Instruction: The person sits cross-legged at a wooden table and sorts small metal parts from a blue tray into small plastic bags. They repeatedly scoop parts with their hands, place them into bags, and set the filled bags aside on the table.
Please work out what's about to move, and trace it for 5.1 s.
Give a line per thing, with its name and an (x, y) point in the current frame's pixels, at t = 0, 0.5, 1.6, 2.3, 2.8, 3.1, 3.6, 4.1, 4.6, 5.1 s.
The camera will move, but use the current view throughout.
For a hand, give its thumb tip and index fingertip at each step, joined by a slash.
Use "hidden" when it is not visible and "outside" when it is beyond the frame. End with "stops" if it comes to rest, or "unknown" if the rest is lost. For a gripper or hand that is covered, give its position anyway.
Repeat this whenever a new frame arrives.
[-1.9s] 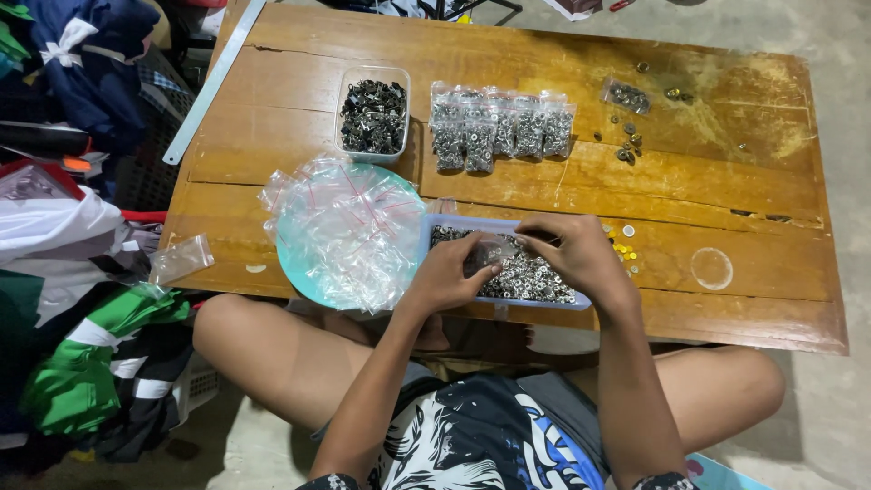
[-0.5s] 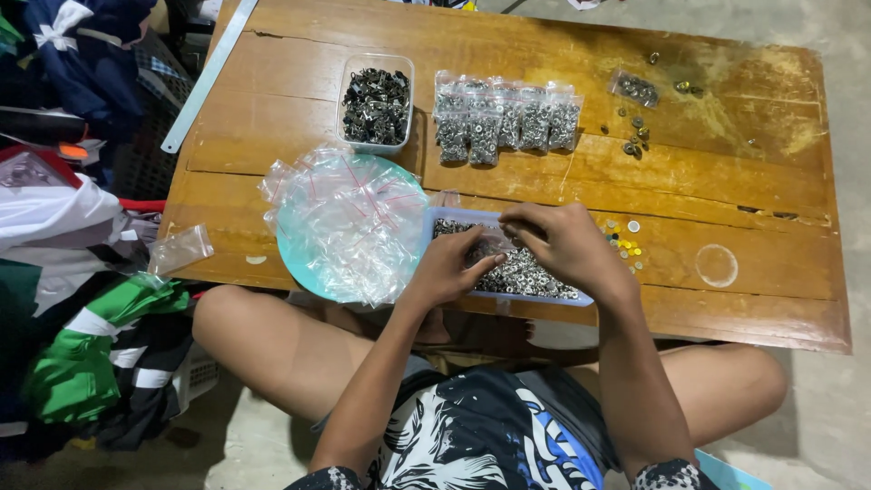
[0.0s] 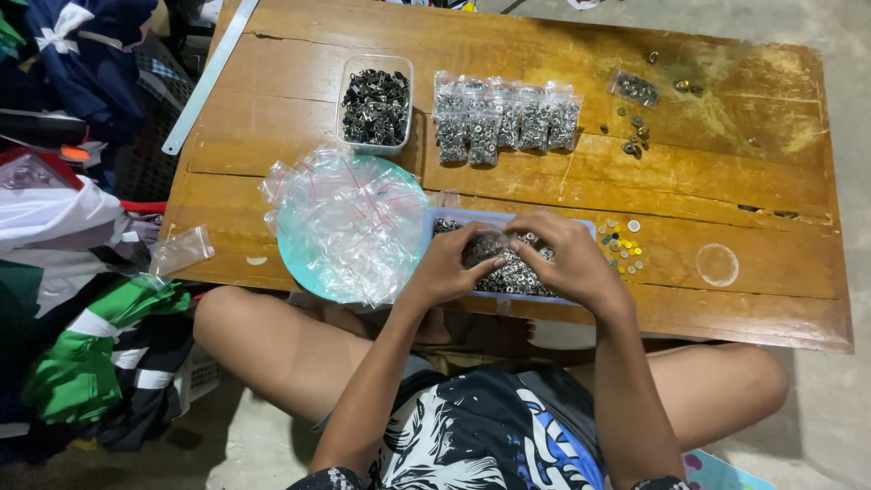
small clear zip bag of metal parts: (487, 250) (489, 253) (484, 247) (475, 240) (470, 233) (473, 236) (488, 249) (488, 248) (480, 241) (481, 238)
left hand: (506, 261)/(503, 234) (499, 263)/(505, 240) (485, 250)/(498, 233) (498, 252)/(487, 228) (496, 246)/(483, 218) (496, 246)/(489, 218) (503, 268)/(492, 233) (500, 268)/(490, 233) (500, 260)/(490, 219) (498, 246)/(488, 224)
right hand: (514, 245)/(501, 225) (506, 257)/(496, 240) (504, 251)/(490, 234) (539, 227)/(534, 201) (512, 264)/(501, 249) (526, 248)/(521, 234) (508, 237)/(495, 220) (511, 242)/(491, 221) (536, 233)/(514, 219) (497, 272)/(495, 263)

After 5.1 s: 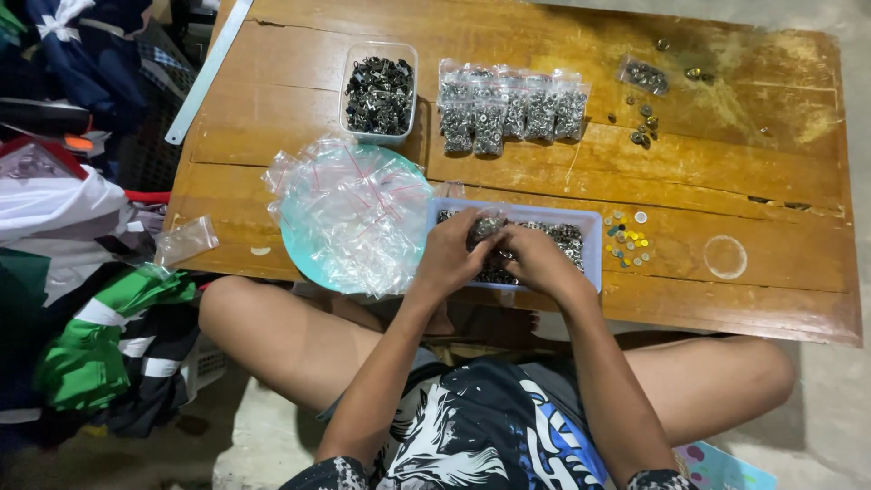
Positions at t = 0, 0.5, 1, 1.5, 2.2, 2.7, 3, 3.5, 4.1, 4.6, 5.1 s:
left hand: (503, 237)/(493, 214) (497, 242)/(495, 220) (510, 254)/(505, 231) (507, 254)/(497, 242) (511, 249)/(504, 231) (498, 240)/(492, 218) (498, 243)/(485, 227) (509, 245)/(495, 223) (502, 250)/(500, 230) stops
right hand: (502, 263)/(500, 254) (530, 233)/(523, 223) (526, 234)/(510, 220) (518, 229)/(503, 217) (526, 220)/(506, 207) (523, 239)/(513, 229) (503, 272)/(501, 256) (527, 236)/(519, 226) (508, 231)/(489, 215) (512, 226)/(498, 209) (520, 226)/(504, 211)

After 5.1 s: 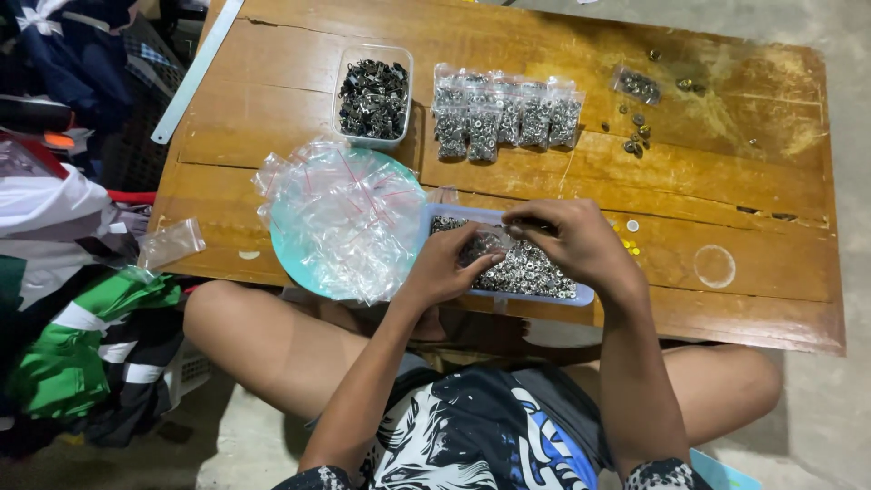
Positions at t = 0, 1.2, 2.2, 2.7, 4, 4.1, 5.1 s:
left hand: (503, 260)/(498, 236) (493, 251)/(495, 240) (502, 250)/(506, 242) (500, 247)/(500, 241) (497, 240)/(497, 244) (495, 236)/(497, 244) (506, 265)/(507, 240)
right hand: (517, 234)/(500, 219) (500, 245)/(500, 232) (505, 256)/(507, 239) (504, 251)/(506, 239) (502, 244)/(500, 244) (496, 251)/(499, 245) (510, 242)/(509, 238)

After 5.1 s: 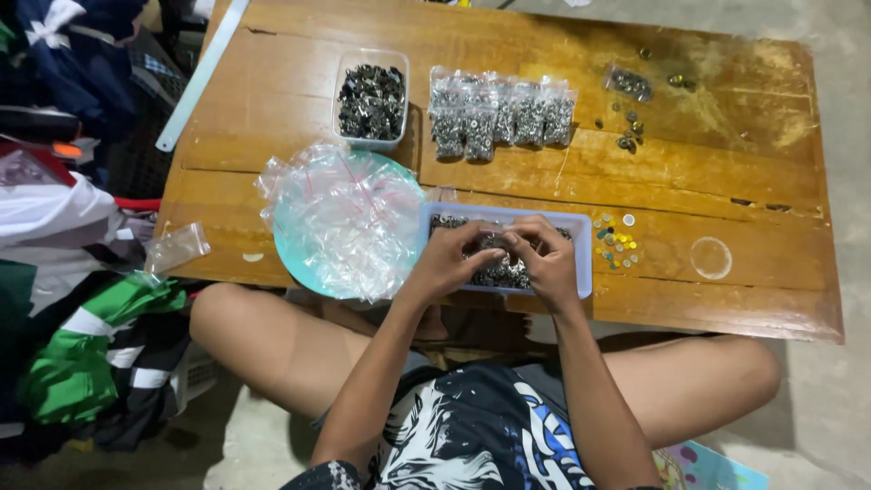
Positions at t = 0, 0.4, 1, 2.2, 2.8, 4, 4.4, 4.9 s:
small clear zip bag of metal parts: (491, 244) (487, 238) (494, 240) (519, 134) (507, 127) (510, 135) stops
left hand: (504, 255)/(504, 231) (497, 248)/(502, 221) (503, 248)/(510, 231) (484, 223)/(481, 190) (484, 227)/(487, 208) (338, 216)/(332, 205) (353, 224)/(332, 200) (300, 198)/(302, 195)
right hand: (507, 233)/(506, 230) (502, 237)/(501, 226) (510, 231)/(507, 224) (528, 118)/(528, 115) (526, 118)/(524, 90) (513, 240)/(510, 236) stops

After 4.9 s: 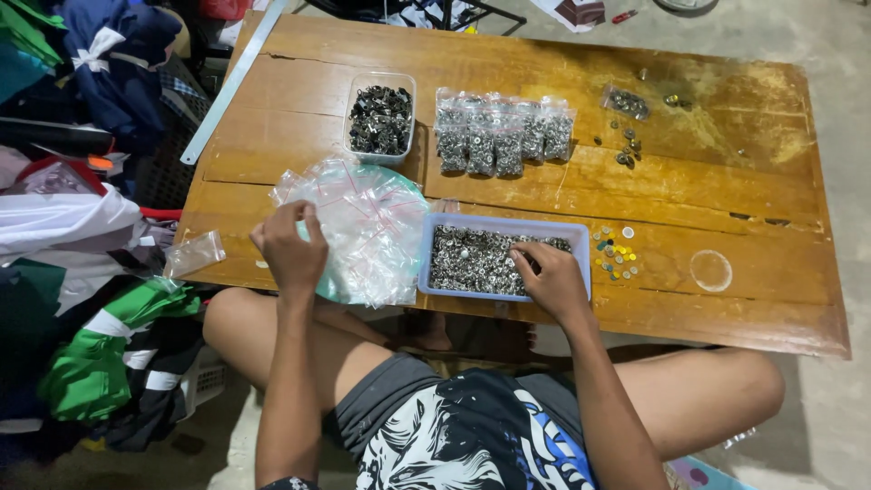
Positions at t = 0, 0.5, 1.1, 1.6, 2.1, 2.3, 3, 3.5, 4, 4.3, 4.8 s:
small clear zip bag: (305, 226) (319, 344) (448, 295) (509, 249) (498, 257) (495, 258) (493, 258) (496, 259) stops
left hand: (309, 210)/(311, 207) (315, 316)/(309, 328) (455, 279)/(447, 276) (510, 236)/(502, 222) (500, 248)/(499, 244) (497, 248)/(502, 245) (509, 279)/(507, 235) (496, 276)/(507, 242) (494, 280)/(515, 238) (505, 280)/(516, 235) (502, 280)/(515, 250)
right hand: (512, 253)/(510, 249) (512, 253)/(510, 249) (509, 253)/(504, 249) (526, 248)/(522, 244) (494, 257)/(497, 254) (498, 258)/(501, 256) (505, 255)/(506, 245) (503, 250)/(510, 236) (501, 262)/(494, 251) (501, 257)/(496, 252) (508, 254)/(499, 262)

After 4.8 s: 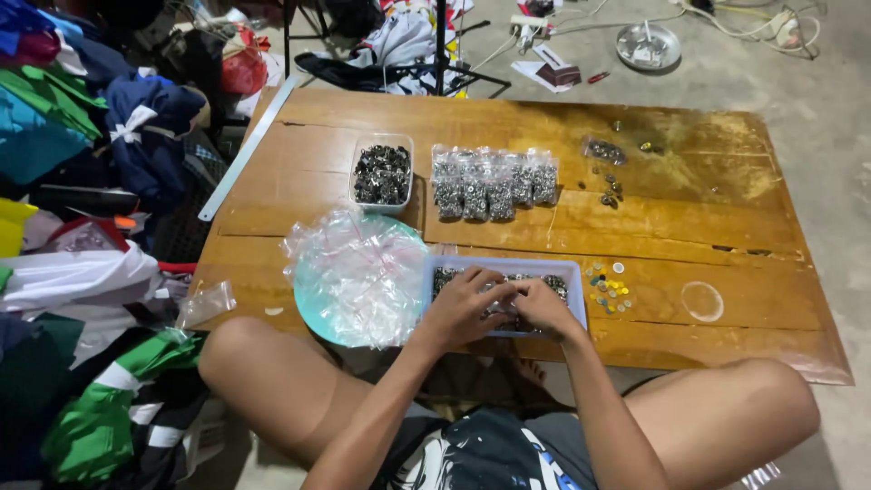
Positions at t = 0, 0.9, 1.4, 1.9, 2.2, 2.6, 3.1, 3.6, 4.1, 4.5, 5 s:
small clear zip bag: (498, 302) (485, 285) (492, 289) (493, 285) (493, 284) (497, 295) (500, 294) (501, 289) (501, 292) (495, 294) (481, 282)
left hand: (505, 317)/(515, 288) (500, 296)/(496, 263) (502, 302)/(501, 272) (500, 298)/(501, 268) (504, 298)/(503, 264) (502, 306)/(509, 277) (510, 305)/(507, 277) (509, 303)/(508, 272) (509, 306)/(509, 275) (508, 309)/(510, 277) (498, 296)/(493, 264)
right hand: (509, 293)/(501, 302) (512, 303)/(520, 281) (511, 304)/(504, 302) (515, 293)/(508, 287) (515, 297)/(505, 290) (523, 280)/(512, 268) (521, 284)/(510, 270) (530, 281)/(517, 265) (528, 284)/(513, 267) (520, 288)/(505, 277) (529, 311)/(522, 297)

